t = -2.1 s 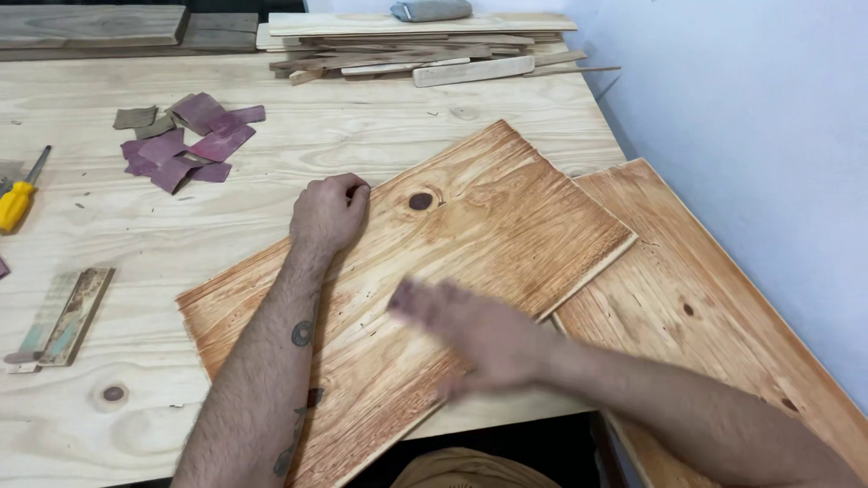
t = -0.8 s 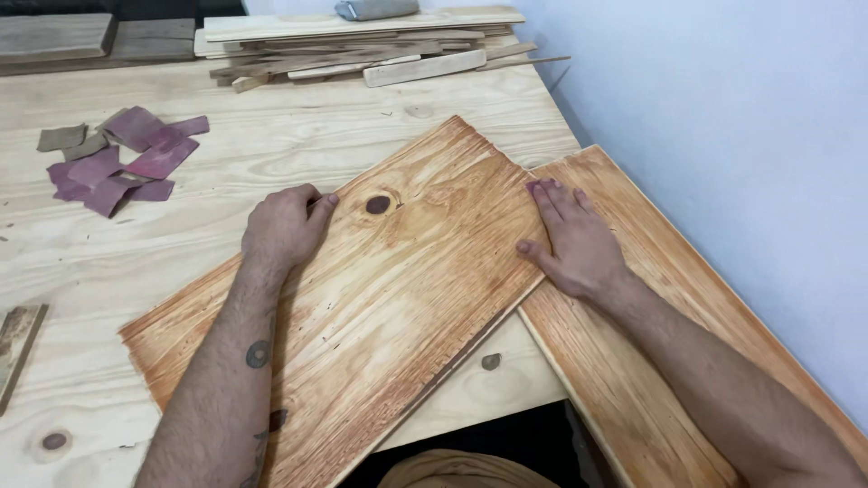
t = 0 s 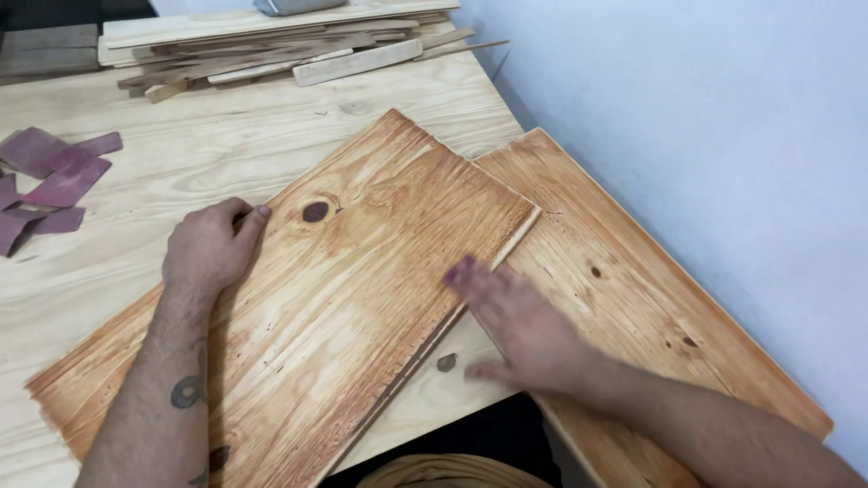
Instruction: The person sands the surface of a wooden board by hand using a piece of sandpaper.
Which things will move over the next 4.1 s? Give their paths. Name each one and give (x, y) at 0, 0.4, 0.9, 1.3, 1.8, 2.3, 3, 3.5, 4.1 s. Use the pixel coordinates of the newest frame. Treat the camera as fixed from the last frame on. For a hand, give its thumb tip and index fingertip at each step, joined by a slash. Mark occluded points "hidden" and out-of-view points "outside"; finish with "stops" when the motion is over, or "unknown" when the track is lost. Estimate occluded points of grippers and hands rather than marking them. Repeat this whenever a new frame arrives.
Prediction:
stained pine board with dark round knots: (287, 309) (290, 308) (304, 308) (324, 302) (328, 309) (329, 303) (329, 306) (300, 306) (282, 304)
small purple sandpaper piece: (462, 274) (395, 374) (372, 364) (353, 297) (261, 203) (205, 324) (300, 313) (411, 293) (474, 247)
left hand: (264, 207)/(254, 221) (267, 207)/(257, 222) (268, 204)/(260, 214) (258, 200)/(257, 212) (166, 181)/(183, 190) (140, 179)/(168, 189) (171, 186)/(192, 201) (295, 208)/(294, 200) (302, 224)/(295, 195)
right hand: (460, 380)/(450, 279) outside/(393, 368) outside/(372, 362) (369, 439)/(343, 314) (263, 298)/(258, 215) (244, 440)/(201, 333) (325, 455)/(295, 343) (420, 412)/(406, 302) (458, 345)/(462, 257)

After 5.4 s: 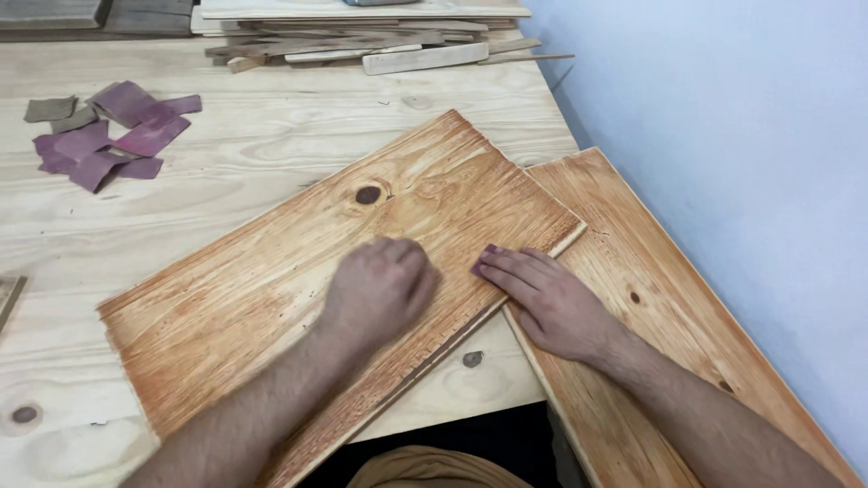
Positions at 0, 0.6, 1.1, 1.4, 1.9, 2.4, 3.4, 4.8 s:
stained pine board with dark round knots: (342, 287) (337, 282) (306, 262) (261, 209) (288, 163) (300, 209) (327, 275) (316, 278)
small purple sandpaper piece: (487, 262) (505, 319) (499, 323) (501, 323) (502, 320) (503, 323) (475, 253) (514, 264)
left hand: (431, 277)/(419, 269) (457, 321)/(459, 275) (397, 273)/(427, 223) (332, 176)/(370, 126) outside (327, 56)/(348, 53) (344, 161)/(330, 141) (322, 190)/(310, 167)
right hand: (522, 307)/(478, 268) (509, 332)/(502, 324) (509, 335)/(493, 325) (510, 337)/(496, 326) (513, 335)/(495, 324) (521, 338)/(499, 329) (471, 333)/(465, 260) (478, 354)/(515, 267)

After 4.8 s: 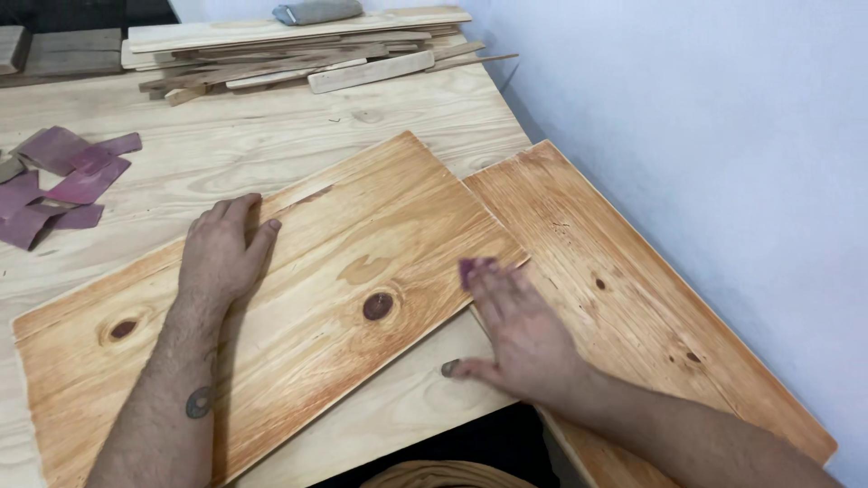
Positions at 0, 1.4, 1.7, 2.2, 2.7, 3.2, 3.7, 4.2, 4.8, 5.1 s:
stained pine board with dark round knots: (278, 312) (288, 307) stops
small purple sandpaper piece: (475, 272) (371, 281) (439, 186) (400, 201) (324, 298) (342, 275) (405, 215) (421, 193) (425, 181) (317, 305)
right hand: (450, 368)/(477, 275) (361, 389)/(371, 283) (401, 255)/(426, 191) (376, 273)/(387, 210) (332, 377)/(318, 296) (340, 359)/(340, 279) (381, 280)/(398, 221) (393, 250)/(410, 199) (390, 238)/(416, 187) (326, 389)/(317, 290)

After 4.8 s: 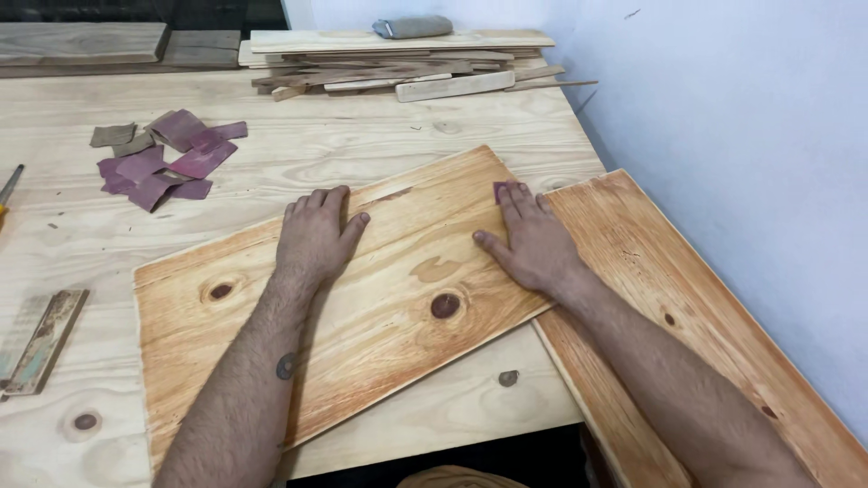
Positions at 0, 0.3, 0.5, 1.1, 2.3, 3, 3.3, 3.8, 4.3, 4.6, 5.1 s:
small purple sandpaper piece: (506, 194) (396, 297) (456, 191) (427, 183) (433, 251) (444, 189) (384, 321) (394, 313) (451, 243) (393, 309) (425, 268)
left hand: (364, 216)/(346, 191) (365, 214)/(345, 192) (366, 215)/(347, 191) (342, 204)/(344, 189) (345, 206)/(347, 190) (344, 208)/(346, 190) (343, 210)/(346, 190) (351, 210)/(344, 190) (360, 213)/(344, 192) stops
right hand: (467, 244)/(495, 199) (398, 376)/(396, 283) (425, 247)/(439, 194) (399, 240)/(413, 189) (424, 324)/(422, 259) (415, 247)/(431, 194) (394, 405)/(381, 315) (401, 404)/(392, 310) (428, 315)/(445, 246) (394, 407)/(391, 313) (404, 354)/(421, 271)

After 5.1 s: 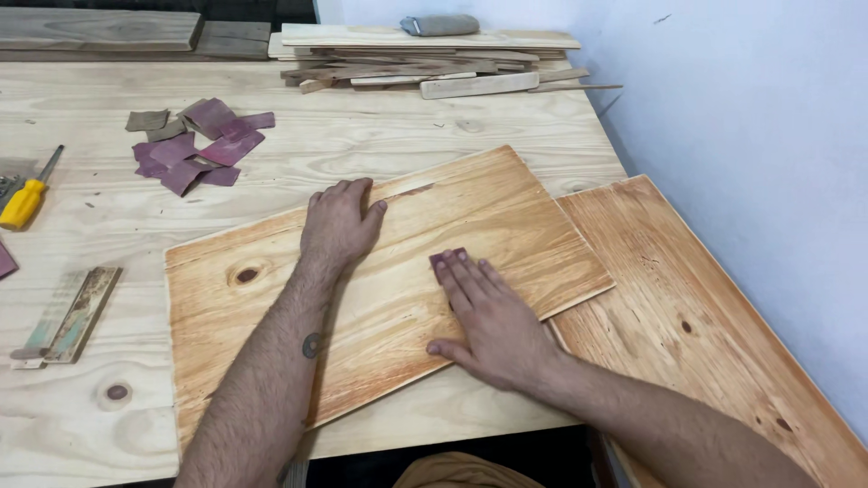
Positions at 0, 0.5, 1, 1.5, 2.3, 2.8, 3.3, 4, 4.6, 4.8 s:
small purple sandpaper piece: (448, 263) (466, 245) (504, 217) (489, 221) (494, 209) (451, 228) (478, 263) (523, 274) (522, 275) (490, 308)
right hand: (423, 345)/(442, 266) (435, 314)/(460, 246) (461, 271)/(494, 218) (452, 279)/(482, 219) (457, 267)/(485, 213) (430, 299)/(440, 232) (461, 348)/(465, 268) (495, 360)/(516, 277) (500, 362)/(514, 279) (485, 400)/(485, 307)

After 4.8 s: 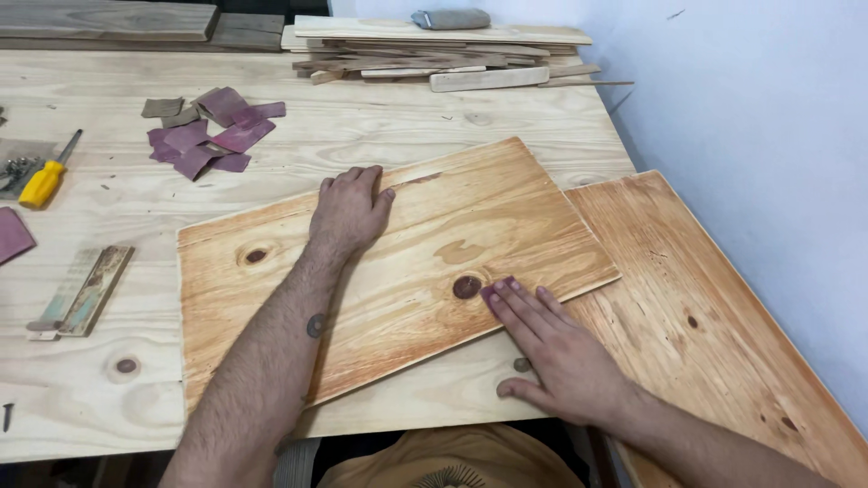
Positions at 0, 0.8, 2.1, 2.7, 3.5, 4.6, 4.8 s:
small purple sandpaper piece: (498, 294) (504, 266) (514, 254) (515, 255) (521, 251) (483, 160) (434, 223)
left hand: (390, 190)/(378, 169) (397, 187)/(383, 165) (398, 197)/(386, 170) (405, 201)/(386, 168) (408, 204)/(387, 169) (376, 187)/(379, 165) (376, 188)/(381, 167)
right hand: (491, 386)/(493, 293) (484, 363)/(497, 270) (506, 340)/(505, 257) (506, 333)/(507, 250) (500, 340)/(512, 257) (446, 203)/(463, 158) (422, 297)/(427, 220)

